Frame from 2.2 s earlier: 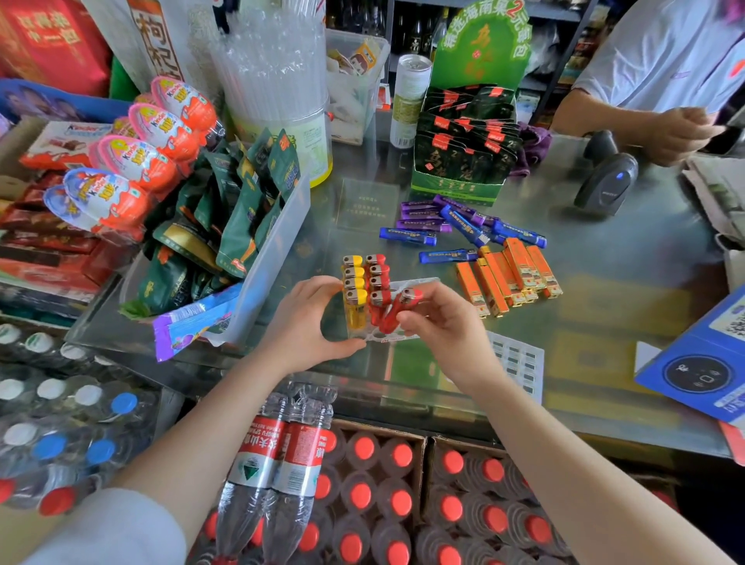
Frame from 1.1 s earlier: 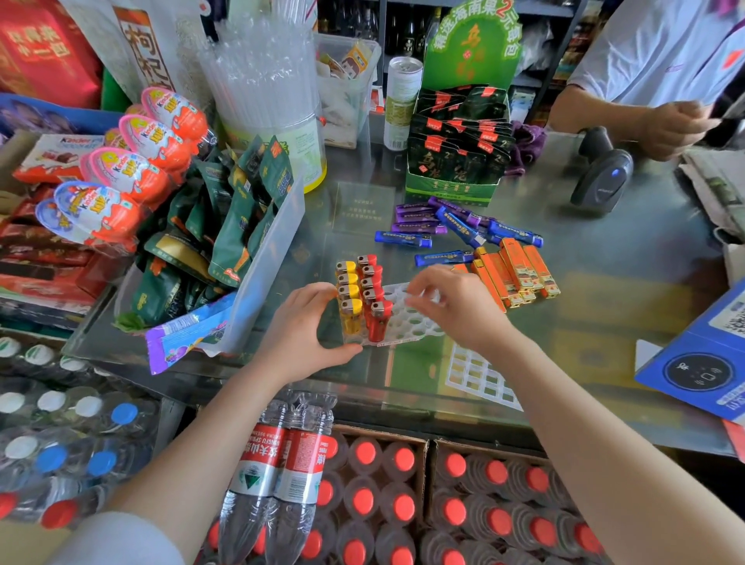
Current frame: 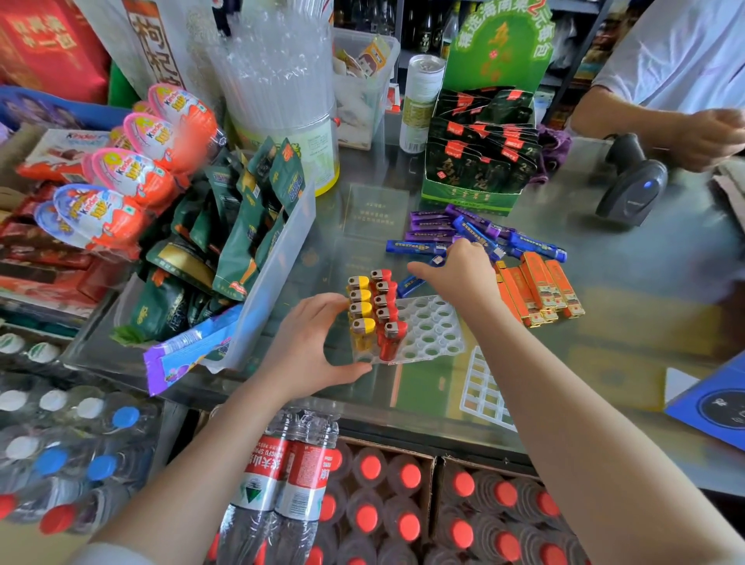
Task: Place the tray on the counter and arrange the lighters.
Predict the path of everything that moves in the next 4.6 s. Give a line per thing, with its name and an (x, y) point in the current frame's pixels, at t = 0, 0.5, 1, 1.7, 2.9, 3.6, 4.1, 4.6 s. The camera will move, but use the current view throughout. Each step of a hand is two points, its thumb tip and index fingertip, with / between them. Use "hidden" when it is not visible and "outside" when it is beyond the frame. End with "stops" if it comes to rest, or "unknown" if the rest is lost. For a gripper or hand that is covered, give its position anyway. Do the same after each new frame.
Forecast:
blue lighter: (416, 248) (416, 248) (416, 248) (416, 248) (426, 260) (411, 300) (408, 291) (408, 291)
left hand: (370, 362)/(358, 302) (368, 362)/(356, 301) (372, 362)/(358, 304) (368, 361)/(356, 301) (369, 362)/(357, 300) (371, 362)/(358, 306) (374, 358)/(364, 304) (383, 351)/(380, 294)
right hand: (411, 262)/(448, 257) (411, 268)/(426, 264) (417, 291)/(422, 277) (394, 296)/(404, 287) (435, 261)/(441, 254) (411, 302)/(408, 288) (456, 277)/(455, 262) (481, 244)/(478, 229)

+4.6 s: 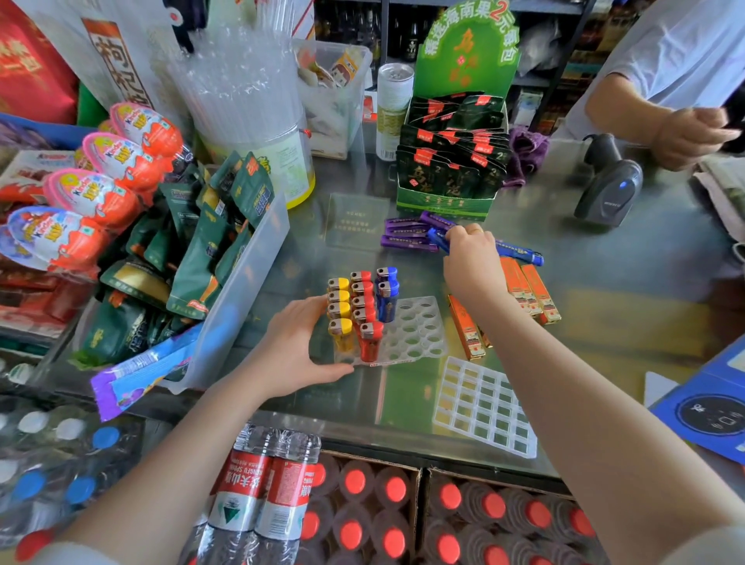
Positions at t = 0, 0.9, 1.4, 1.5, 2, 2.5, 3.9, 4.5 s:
clear plastic lighter tray with round holes: (393, 332) (379, 354) (372, 356) (369, 357) (373, 355) (382, 343) (381, 355) (375, 359)
blue lighter: (440, 240) (406, 343) (387, 343) (382, 344) (369, 359) (358, 352) stops
blue lighter: (519, 253) (519, 253) (519, 253) (519, 253) (519, 253) (519, 253) (413, 324) (414, 325)
left hand: (355, 364)/(351, 306) (345, 392)/(331, 318) (345, 391)/(333, 321) (344, 391)/(334, 320) (339, 381)/(340, 326) (348, 377)/(345, 320) (337, 387)/(335, 332) (331, 394)/(325, 332)
right hand: (457, 251)/(454, 236) (416, 322)/(399, 310) (387, 332)/(395, 342) (384, 333)/(392, 340) (375, 341)/(391, 326) (427, 307)/(426, 309) (422, 329)/(418, 312) (412, 335)/(407, 328)

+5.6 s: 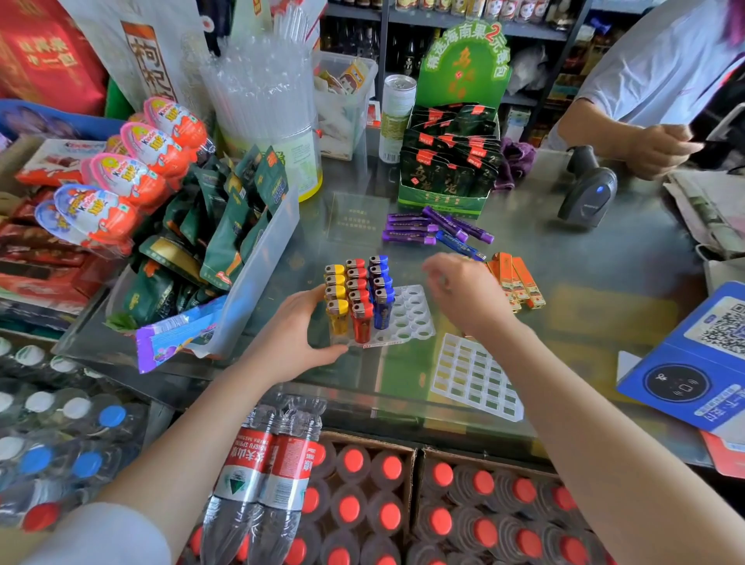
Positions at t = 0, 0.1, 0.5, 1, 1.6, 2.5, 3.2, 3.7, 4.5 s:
blue lighter: (461, 247) (457, 245) (444, 237) (404, 265) (413, 261) (393, 314) (384, 316) stops
purple lighter: (409, 237) (409, 237) (409, 237) (409, 237) (409, 237) (409, 237) (409, 237) (362, 244) (391, 267)
left hand: (348, 346)/(344, 294) (352, 341)/(350, 292) (351, 340)/(346, 287) (350, 345)/(347, 283) (344, 355)/(337, 287) (346, 363)/(326, 300) (341, 353)/(337, 306) (345, 362)/(334, 289) (346, 352)/(337, 288)
right hand: (433, 273)/(423, 265) (454, 247)/(442, 237) (459, 244)/(460, 237) (405, 266)/(404, 258) (414, 268)/(406, 240) (376, 333)/(395, 327) (401, 267)/(398, 264) (385, 263)/(395, 259) (402, 273)/(396, 267)

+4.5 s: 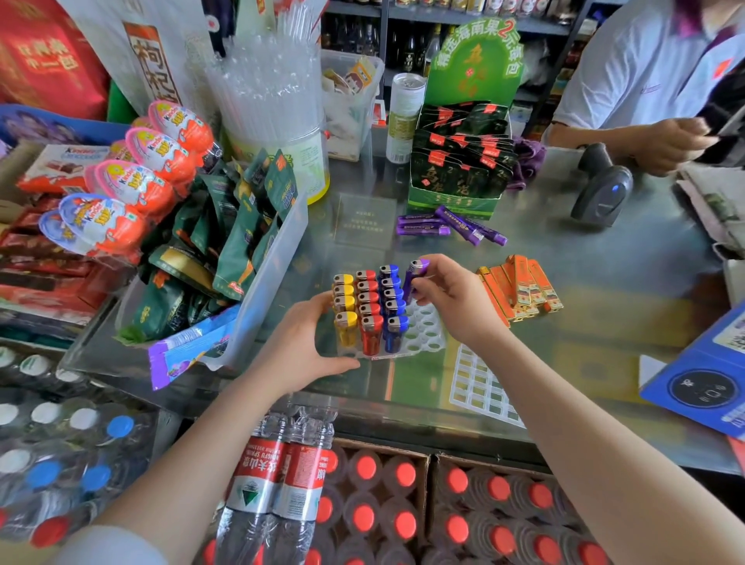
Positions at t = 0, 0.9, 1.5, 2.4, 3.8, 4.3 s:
clear plastic lighter tray with round holes: (391, 327) (397, 318) (401, 311) stops
purple lighter: (413, 277) (423, 254) stops
purple lighter: (459, 226) (459, 226) (441, 227) (441, 286) (425, 265) (425, 265)
left hand: (361, 361)/(350, 295) (371, 350)/(361, 293) (376, 341)/(366, 289) (377, 342)/(363, 286) stops
right hand: (416, 278)/(411, 273) (430, 276)/(417, 254) (449, 239)/(455, 233) (428, 293)/(430, 286) (431, 244)/(424, 231) (436, 247)/(438, 240)

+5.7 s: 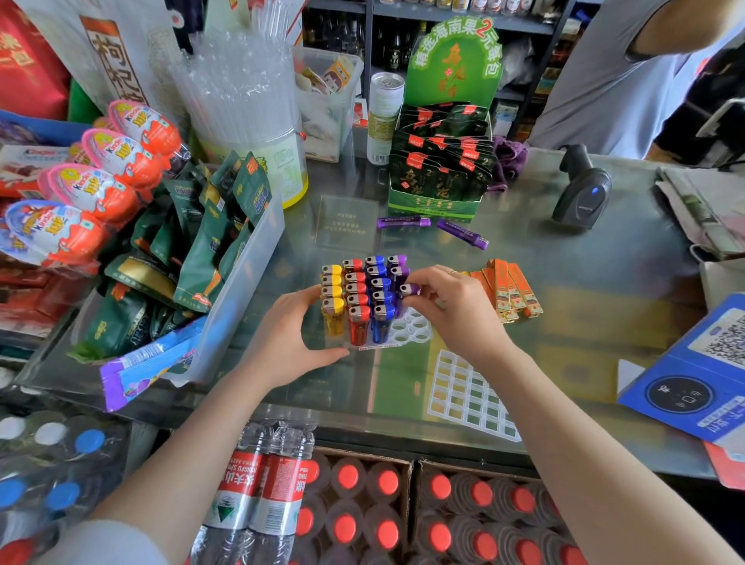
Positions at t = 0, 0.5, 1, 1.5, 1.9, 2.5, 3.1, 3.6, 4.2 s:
purple lighter: (404, 221) (404, 221) (401, 237) (440, 268) (429, 317) (416, 313) (410, 311) (403, 304) (404, 300)
purple lighter: (462, 234) (462, 234) (462, 234) (462, 234) (462, 234) (462, 234) (462, 234) (462, 234) (448, 226)
right hand: (407, 297)/(407, 284) (423, 248)/(413, 250) (425, 238)/(414, 229) (446, 272)/(441, 262) (437, 319)/(439, 303) (425, 308)/(425, 295) (419, 308)/(412, 296) (403, 303)/(407, 294) (454, 243)/(452, 217)

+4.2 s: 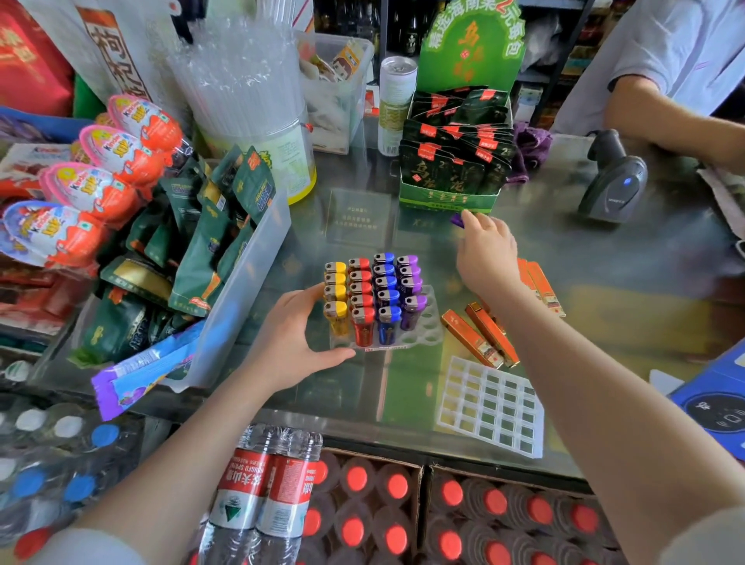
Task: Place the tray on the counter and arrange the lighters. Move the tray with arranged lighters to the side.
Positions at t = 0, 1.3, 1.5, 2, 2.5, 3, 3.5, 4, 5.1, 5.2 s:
clear plastic lighter tray with round holes: (384, 317) (375, 335) (376, 334) (376, 331) (377, 329) (376, 324) (355, 261) (339, 196) (347, 204) (347, 204)
white square-grid tray: (490, 407) (490, 407) (490, 407) (490, 407) (490, 407) (490, 407) (490, 407) (490, 407) (461, 409) (434, 402)
purple lighter: (462, 221) (422, 335) (430, 321) (420, 320) (415, 318) (363, 198) stops
left hand: (354, 348)/(341, 296) (356, 351)/(342, 289) (355, 351)/(340, 289) (355, 352)/(341, 291) (355, 352)/(342, 293) (356, 345)/(347, 300) (340, 287)/(324, 241) (323, 299)/(320, 274) (374, 408)/(372, 360) (376, 427)/(369, 351)
right hand: (469, 239)/(467, 211) (427, 330)/(424, 310) (443, 320)/(437, 299) (431, 313)/(421, 297) (414, 320)/(410, 300) (420, 317)/(438, 289) (393, 280)/(407, 273) (373, 221)/(387, 215) (447, 355)/(447, 358) (422, 352)/(423, 352)

